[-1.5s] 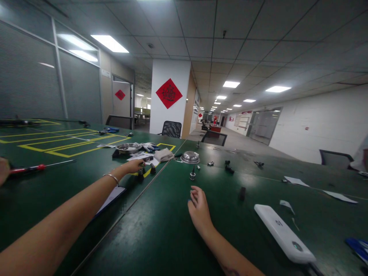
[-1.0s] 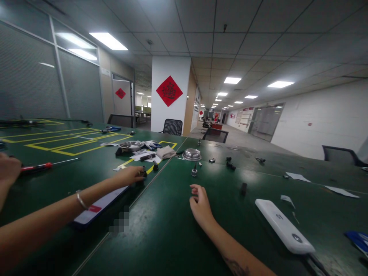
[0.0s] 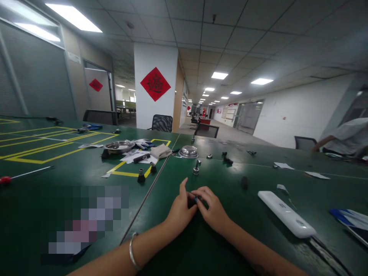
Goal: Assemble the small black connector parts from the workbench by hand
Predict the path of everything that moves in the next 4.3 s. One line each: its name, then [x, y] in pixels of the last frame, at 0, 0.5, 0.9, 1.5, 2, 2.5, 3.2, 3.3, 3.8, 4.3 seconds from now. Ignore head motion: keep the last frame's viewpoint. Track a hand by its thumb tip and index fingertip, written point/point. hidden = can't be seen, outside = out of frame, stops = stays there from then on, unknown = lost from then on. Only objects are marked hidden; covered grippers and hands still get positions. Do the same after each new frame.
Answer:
small black connector part: [191, 201] [192, 201] [192, 200] [192, 199] [192, 200] [191, 200] [192, 201] [192, 200] [196, 200] [167, 181]
left hand: [195, 206]/[190, 180] [196, 208]/[193, 182] [196, 205]/[192, 182] [196, 204]/[193, 182] [196, 204]/[193, 182] [196, 204]/[194, 184] [197, 204]/[195, 184] [196, 204]/[195, 184] [197, 207]/[202, 189] [169, 187]/[172, 180]
right hand: [199, 200]/[190, 194] [198, 199]/[192, 194] [199, 200]/[191, 195] [199, 199]/[191, 193] [198, 199]/[192, 192] [198, 199]/[193, 192] [201, 199]/[196, 185] [201, 199]/[196, 187] [214, 199]/[208, 181] [213, 202]/[204, 188]

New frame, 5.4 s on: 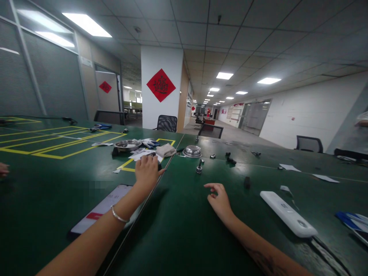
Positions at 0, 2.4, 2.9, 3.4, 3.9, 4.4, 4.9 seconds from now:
short black connector part: hidden [200, 195] [196, 200] [193, 199] stops
left hand: [164, 169]/[157, 162] [194, 200]/[198, 192] [197, 207]/[200, 201] [195, 206]/[190, 181] [198, 206]/[194, 181] [199, 209]/[192, 179] [198, 206]/[190, 178]
right hand: [212, 197]/[205, 188] [198, 199]/[194, 191] [204, 196]/[199, 186] [200, 199]/[191, 193] [197, 200]/[192, 196] [199, 202]/[191, 191] [198, 201]/[189, 191]

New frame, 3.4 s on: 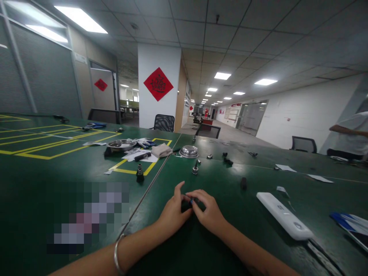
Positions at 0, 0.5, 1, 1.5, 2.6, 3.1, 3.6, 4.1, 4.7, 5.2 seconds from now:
left hand: [190, 209]/[185, 183] [193, 210]/[189, 183] [193, 213]/[187, 181] [192, 210]/[185, 180] [191, 211]/[188, 183] [192, 216]/[189, 185] stops

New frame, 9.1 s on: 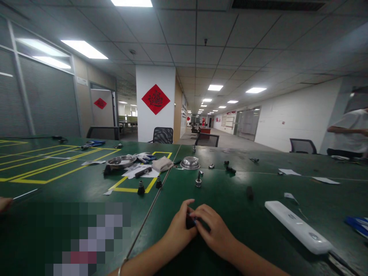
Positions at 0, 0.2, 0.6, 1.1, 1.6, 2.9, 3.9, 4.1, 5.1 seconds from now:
left hand: [194, 230]/[196, 203] [195, 228]/[196, 204] [196, 229]/[197, 204] [197, 228]/[198, 200] [197, 228]/[196, 201] [197, 228]/[200, 202] [198, 228]/[197, 200] [198, 228]/[199, 218] [197, 229]/[198, 199]
right hand: [199, 223]/[189, 219] [198, 221]/[191, 218] [199, 221]/[189, 216] [198, 221]/[189, 218] [199, 222]/[191, 217] [199, 219]/[192, 218] [201, 220]/[199, 200] [199, 220]/[195, 217] [198, 221]/[194, 208]

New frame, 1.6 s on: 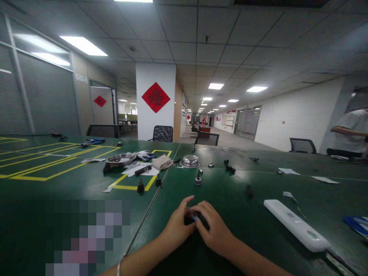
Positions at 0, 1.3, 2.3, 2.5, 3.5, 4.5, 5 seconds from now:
small black connector part: [190, 218] [192, 219] [193, 218] [191, 218] [192, 220] hidden [133, 189]
left hand: [196, 225]/[195, 199] [196, 226]/[199, 200] [197, 226]/[196, 198] [197, 225]/[198, 215] [196, 226]/[197, 197] unknown
right hand: [198, 219]/[190, 214] [198, 217]/[191, 216] [200, 217]/[199, 198] [198, 217]/[194, 215] [197, 219]/[193, 206] [206, 206]/[203, 192] [206, 207]/[201, 198]

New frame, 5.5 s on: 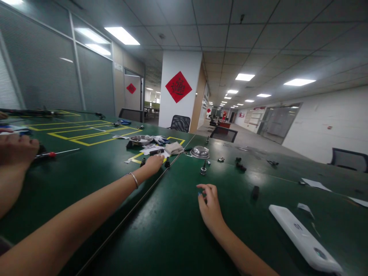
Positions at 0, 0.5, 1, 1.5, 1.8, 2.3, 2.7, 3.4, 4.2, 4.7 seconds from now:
black connector with metal stem: hidden hidden hidden [189, 205] [187, 202] [189, 201] [188, 198] stops
right hand: [201, 194]/[197, 188] [200, 196]/[196, 188] [200, 196]/[193, 189] [202, 197]/[201, 191] [194, 199]/[191, 193] [200, 193]/[196, 182] [197, 195]/[192, 193] [195, 198]/[191, 193] [194, 198]/[190, 187] [194, 199]/[193, 185]

